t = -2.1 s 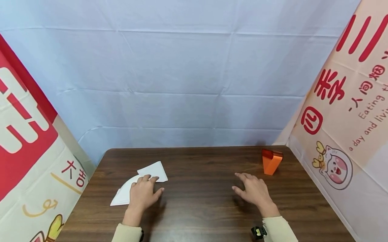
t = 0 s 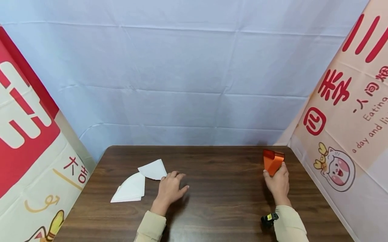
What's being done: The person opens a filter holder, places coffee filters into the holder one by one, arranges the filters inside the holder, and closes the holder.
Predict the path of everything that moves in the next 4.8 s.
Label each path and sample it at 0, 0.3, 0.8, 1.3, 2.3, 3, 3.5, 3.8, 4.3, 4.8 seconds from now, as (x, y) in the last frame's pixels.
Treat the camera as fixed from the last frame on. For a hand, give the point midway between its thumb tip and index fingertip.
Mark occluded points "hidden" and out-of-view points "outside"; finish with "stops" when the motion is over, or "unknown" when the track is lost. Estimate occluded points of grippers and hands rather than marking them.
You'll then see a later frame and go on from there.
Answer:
orange filter holder with hinged lid: (273, 162) (273, 161) (273, 161) (273, 160) (273, 160) (273, 156) (273, 157) (272, 160) (264, 163) (254, 166)
left hand: (191, 180) (194, 181) (196, 177) (197, 176) (197, 175) (199, 167) (200, 169) (199, 172) (198, 177) (194, 179)
right hand: (279, 166) (281, 165) (282, 163) (282, 164) (277, 168) (278, 162) (278, 163) (277, 166) (271, 169) (262, 171)

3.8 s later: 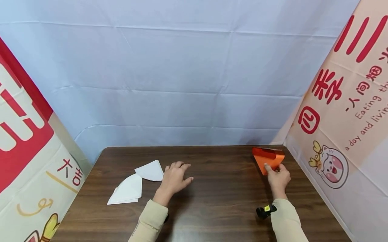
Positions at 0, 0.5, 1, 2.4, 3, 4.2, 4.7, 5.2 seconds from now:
orange filter holder with hinged lid: (268, 159) (261, 162) (251, 165) (228, 171) (219, 173) (208, 181) (206, 183) (206, 183)
left hand: (196, 172) (195, 178) (191, 180) (178, 183) (175, 185) (164, 191) (161, 195) (160, 194)
right hand: (273, 165) (267, 168) (259, 170) (239, 173) (231, 176) (220, 182) stops

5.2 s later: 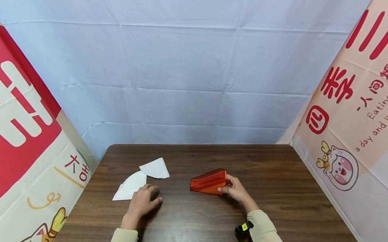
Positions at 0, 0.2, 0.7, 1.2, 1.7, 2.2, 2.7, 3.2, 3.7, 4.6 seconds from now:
left hand: (164, 192) (164, 188) (163, 185) (178, 183) (189, 180) (200, 181) (211, 177) (216, 176) (221, 174) (224, 172)

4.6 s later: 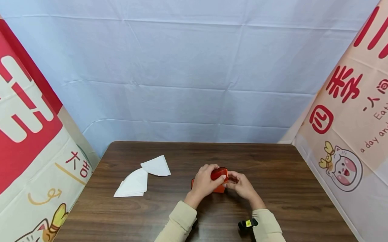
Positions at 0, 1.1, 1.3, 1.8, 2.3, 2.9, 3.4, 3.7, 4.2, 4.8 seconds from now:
orange filter holder with hinged lid: (215, 181) (213, 182) (213, 182) (211, 182) (210, 182) (209, 183) (209, 185) stops
left hand: (226, 171) (217, 169) (214, 170) (211, 166) (207, 168) (194, 171) (185, 176) (177, 180) (177, 180) (167, 177)

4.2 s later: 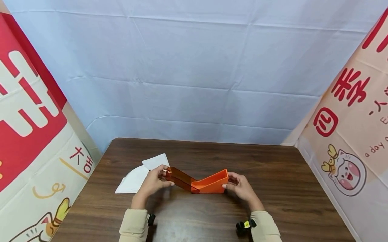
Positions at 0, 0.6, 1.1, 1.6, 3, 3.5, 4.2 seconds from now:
left hand: (177, 177) (168, 173) (164, 171) (162, 169) (162, 170) (160, 173) (161, 161)

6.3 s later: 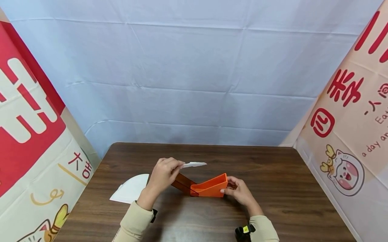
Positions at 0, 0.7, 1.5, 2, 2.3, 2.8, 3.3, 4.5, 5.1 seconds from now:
white paper coffee filter: (192, 165) (202, 173) (209, 179) (209, 178) (209, 179) (212, 180) (212, 180) stops
left hand: (188, 166) (198, 172) (206, 179) (204, 178) (205, 178) (209, 180) (209, 180) (203, 178) (194, 175)
right hand: (226, 185) (226, 185) (226, 185) (226, 185) (226, 185) (226, 186) (226, 185) (229, 179) (229, 176)

